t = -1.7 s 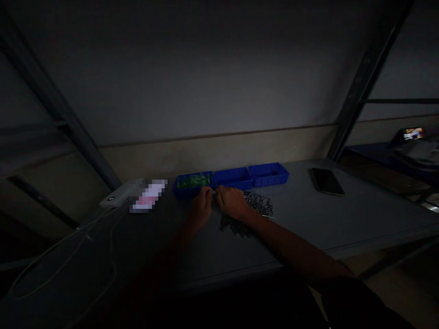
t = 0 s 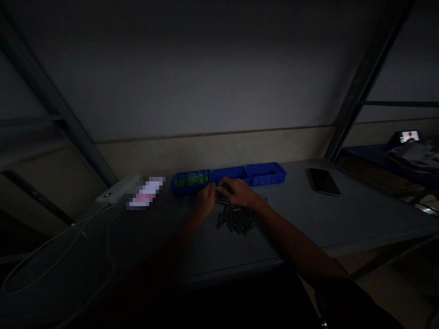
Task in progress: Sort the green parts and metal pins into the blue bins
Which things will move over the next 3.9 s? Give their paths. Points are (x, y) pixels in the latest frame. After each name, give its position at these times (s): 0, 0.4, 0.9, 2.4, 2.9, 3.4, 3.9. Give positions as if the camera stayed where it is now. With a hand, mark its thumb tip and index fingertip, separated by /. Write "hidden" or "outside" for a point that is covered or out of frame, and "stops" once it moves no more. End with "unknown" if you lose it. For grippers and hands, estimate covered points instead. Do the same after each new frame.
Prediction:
metal pin: hidden hidden (223, 201) (218, 186) (222, 185) (215, 185) (220, 185)
left hand: (215, 183)/(216, 195) (219, 187)/(219, 185) (222, 204)/(225, 202) (219, 190)/(219, 186) (219, 187)/(219, 185) (213, 183)/(216, 189) (217, 186)/(217, 186)
right hand: (218, 189)/(219, 187) (220, 183)/(221, 187) (243, 174)/(244, 173) (221, 186)/(223, 190) (222, 186)/(224, 188) (219, 188)/(220, 185) (222, 183)/(222, 190)

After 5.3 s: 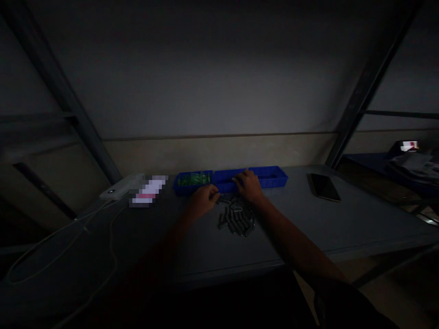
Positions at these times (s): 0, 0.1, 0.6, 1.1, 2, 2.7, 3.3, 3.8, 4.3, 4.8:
metal pin: hidden hidden (215, 200) (220, 201) (220, 185) (223, 184) hidden hidden hidden hidden
metal pin: hidden hidden hidden hidden hidden hidden hidden (221, 200) (220, 190) (219, 189)
left hand: (220, 194)/(219, 193) (220, 198)/(218, 196) (215, 203)/(218, 197) (218, 205)/(221, 203) (219, 189)/(220, 186) (220, 185)/(221, 185) (220, 201)/(224, 198) (219, 199)/(221, 201) (216, 187)/(216, 189) (220, 190)/(220, 190)
right hand: (233, 180)/(234, 179) (237, 179)/(238, 178) (234, 180)/(237, 187) (232, 178)/(234, 183) (221, 189)/(222, 190) (224, 184)/(224, 186) (237, 180)/(238, 184) (230, 181)/(230, 184) (221, 193)/(219, 191) (223, 191)/(222, 192)

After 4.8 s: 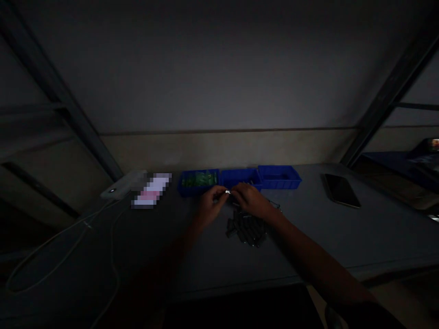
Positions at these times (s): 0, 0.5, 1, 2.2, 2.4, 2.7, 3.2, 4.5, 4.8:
metal pin: (228, 192) (229, 191) (228, 191) (236, 187) (246, 183) hidden hidden hidden hidden
left hand: (228, 193)/(228, 193) (228, 191)/(227, 187) (227, 190)/(226, 191) (227, 194)/(229, 194) (226, 203)/(230, 197) (224, 204)/(226, 202) (229, 198)/(231, 197) (231, 198)/(233, 196) (231, 198)/(231, 193)
right hand: (232, 194)/(230, 194) (231, 192)/(230, 193) (231, 193)/(230, 192) (237, 188)/(237, 188) (248, 184)/(247, 183) (246, 184)/(244, 187) (238, 184)/(238, 184) stops

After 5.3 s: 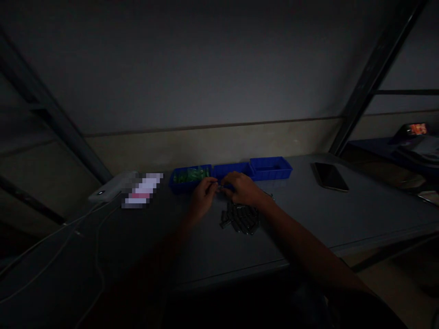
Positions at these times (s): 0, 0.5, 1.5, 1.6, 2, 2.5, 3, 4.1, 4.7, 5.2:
metal pin: (220, 186) (220, 183) (229, 176) (231, 175) hidden hidden hidden hidden hidden hidden
metal pin: hidden hidden hidden hidden hidden (225, 198) (215, 187) (219, 181) (226, 175) hidden
left hand: (217, 183)/(217, 181) (216, 183)/(219, 182) (225, 194)/(229, 190) (225, 200)/(232, 194) (226, 202)/(228, 200) (226, 198)/(227, 197) (212, 180)/(213, 185) (221, 185)/(220, 181) (226, 194)/(228, 190) (225, 198)/(227, 197)
right hand: (222, 190)/(221, 185) (221, 186)/(221, 185) (230, 176)/(232, 176) (233, 175)/(233, 175) (227, 175)/(233, 184) (227, 177)/(225, 172) (218, 193)/(216, 186) (221, 181)/(223, 188) (228, 175)/(230, 176) (229, 169)/(232, 169)

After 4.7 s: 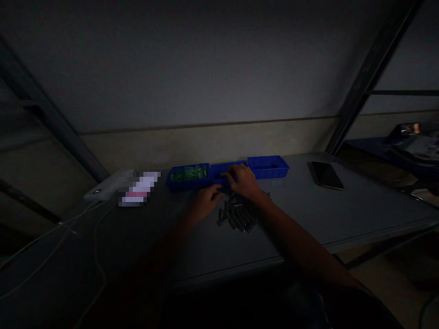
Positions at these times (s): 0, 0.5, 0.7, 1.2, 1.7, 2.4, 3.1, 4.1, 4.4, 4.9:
metal pin: hidden hidden (222, 194) (221, 185) (218, 183) (217, 183) (218, 185) (221, 182) (227, 176) hidden
left hand: (223, 193)/(225, 189) (222, 197)/(224, 196) (221, 194)/(224, 194) (218, 183)/(219, 185) (217, 184)/(218, 184) (214, 182)/(216, 185) (214, 182)/(216, 185) (219, 184)/(218, 183) (224, 191)/(224, 184) (224, 196)/(225, 196)
right hand: (226, 174)/(227, 175) (227, 168)/(230, 168) (226, 172)/(228, 171) (224, 187)/(221, 184) (220, 186)/(219, 184) (219, 187)/(217, 181) (220, 187)/(219, 182) (220, 182)/(220, 188) (228, 175)/(227, 178) (233, 171)/(231, 169)

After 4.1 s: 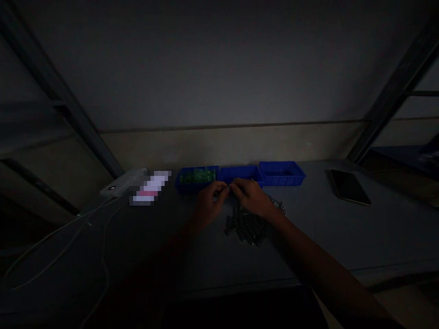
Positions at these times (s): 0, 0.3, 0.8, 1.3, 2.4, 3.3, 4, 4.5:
metal pin: (230, 186) (237, 180) hidden hidden hidden hidden hidden hidden
metal pin: hidden hidden hidden (232, 196) (229, 190) (229, 187) (231, 169) hidden
left hand: (227, 189)/(227, 187) (233, 196)/(233, 188) (232, 201)/(233, 201) (233, 199)/(235, 194) (226, 186)/(226, 192) (228, 189)/(228, 189) (223, 203)/(234, 201) (230, 211)/(235, 206)
right hand: (229, 187)/(228, 193) (238, 179)/(237, 182) (243, 175)/(240, 173) (243, 173)/(241, 171) (230, 194)/(229, 193) (230, 189)/(228, 189) (228, 171)/(233, 171) (242, 180)/(241, 180)

